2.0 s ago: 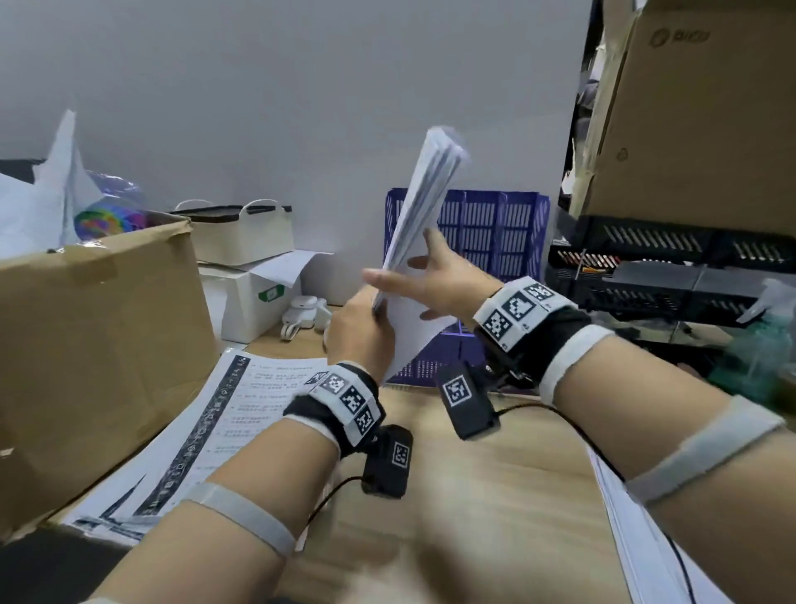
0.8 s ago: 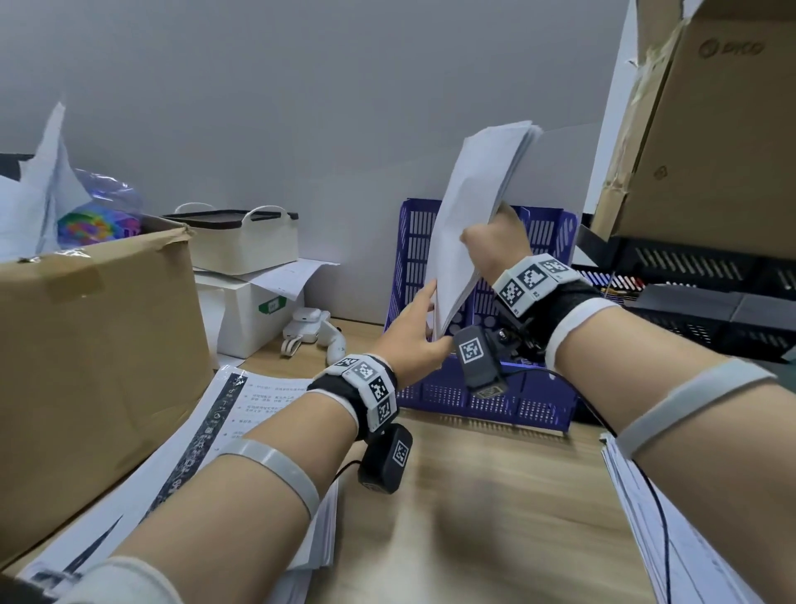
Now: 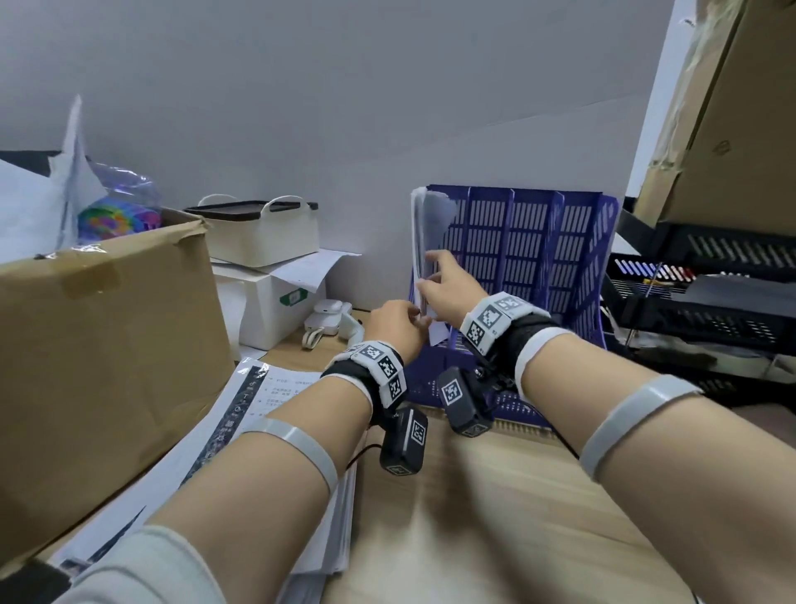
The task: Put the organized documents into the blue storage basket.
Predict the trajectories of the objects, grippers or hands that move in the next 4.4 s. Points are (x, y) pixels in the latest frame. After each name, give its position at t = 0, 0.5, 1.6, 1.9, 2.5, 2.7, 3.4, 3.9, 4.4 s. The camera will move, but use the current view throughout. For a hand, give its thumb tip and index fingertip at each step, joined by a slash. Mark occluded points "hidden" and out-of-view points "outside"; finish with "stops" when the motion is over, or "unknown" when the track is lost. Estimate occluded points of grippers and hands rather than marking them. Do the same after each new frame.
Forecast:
stack of white papers: (428, 255) (490, 269) (490, 269) (490, 269) (490, 269) (490, 269) (432, 247) (434, 237) (450, 264)
paper stack with black stripe: (243, 430) (243, 430) (348, 343) (416, 355) (542, 253) (596, 229) (524, 233) (509, 225) (493, 226)
left hand: (427, 317)/(422, 329) (258, 436)/(229, 434) (291, 380)/(284, 341) (374, 360)/(356, 340) (470, 302)/(484, 297) (574, 308)/(551, 260) (453, 309)/(455, 277) (450, 298)/(430, 257) (510, 323)/(482, 273)
right hand: (420, 284)/(426, 257) (350, 428)/(368, 427) (423, 357)/(435, 327) (469, 340)/(494, 324) (438, 278)/(488, 249) (571, 243)/(563, 218) (542, 224)/(525, 210) (520, 221)/(509, 186) (479, 254)/(475, 220)

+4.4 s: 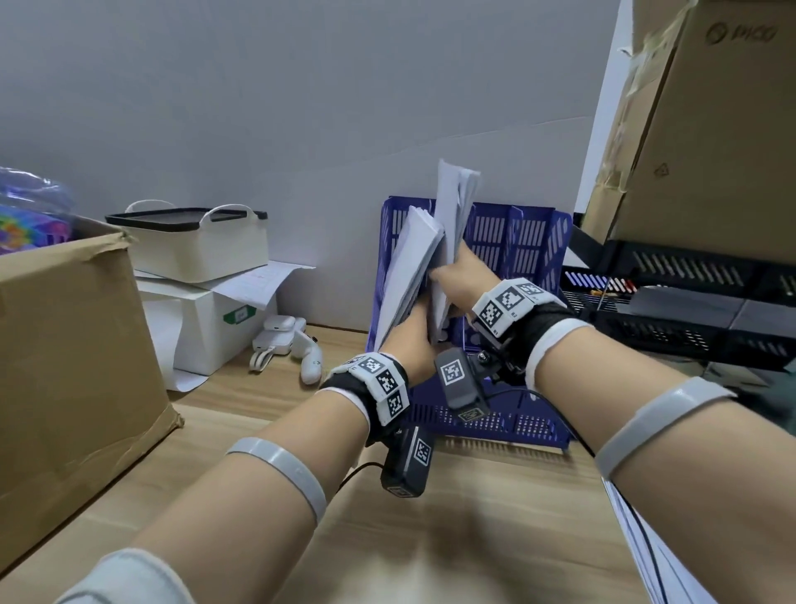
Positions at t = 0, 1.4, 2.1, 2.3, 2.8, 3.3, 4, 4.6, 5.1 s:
paper stack with black stripe: (450, 243) (459, 294) stops
paper stack with blue-marked table: (659, 560) (750, 591) (680, 360) (626, 375) (602, 379) (607, 245) (526, 231) (504, 255) (504, 292)
left hand: (469, 343)/(439, 290) (730, 580)/(685, 554) (634, 432)/(648, 389) (625, 424)/(575, 382) (579, 426)/(549, 460) (598, 368)/(578, 307) (530, 350)/(495, 313) (503, 354)/(493, 339) (580, 376)/(564, 395)
right hand: (437, 271)/(431, 236) outside outside (764, 436)/(752, 400) (678, 418)/(764, 430) (584, 304)/(572, 287) (528, 260)/(512, 238) (494, 293)/(492, 261) (561, 354)/(552, 333)

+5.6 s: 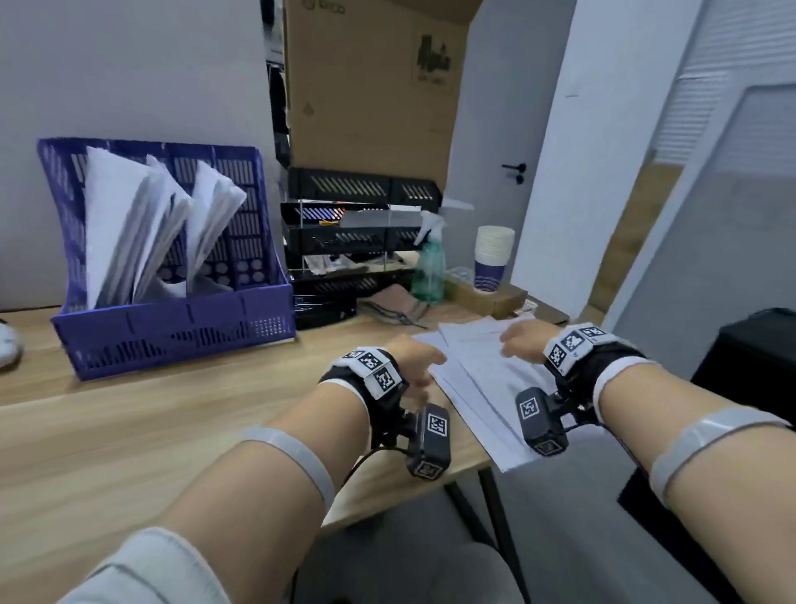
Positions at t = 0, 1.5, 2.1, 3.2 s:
paper stack with printed table: (500, 380) (403, 269) (285, 163) (224, 161)
left hand: (442, 360)/(433, 362) (367, 302)/(365, 303) (306, 261)/(306, 225) (266, 263)/(246, 235)
right hand: (501, 346)/(502, 340) (432, 288)/(459, 281) (279, 227)/(285, 224) (242, 198)/(232, 165)

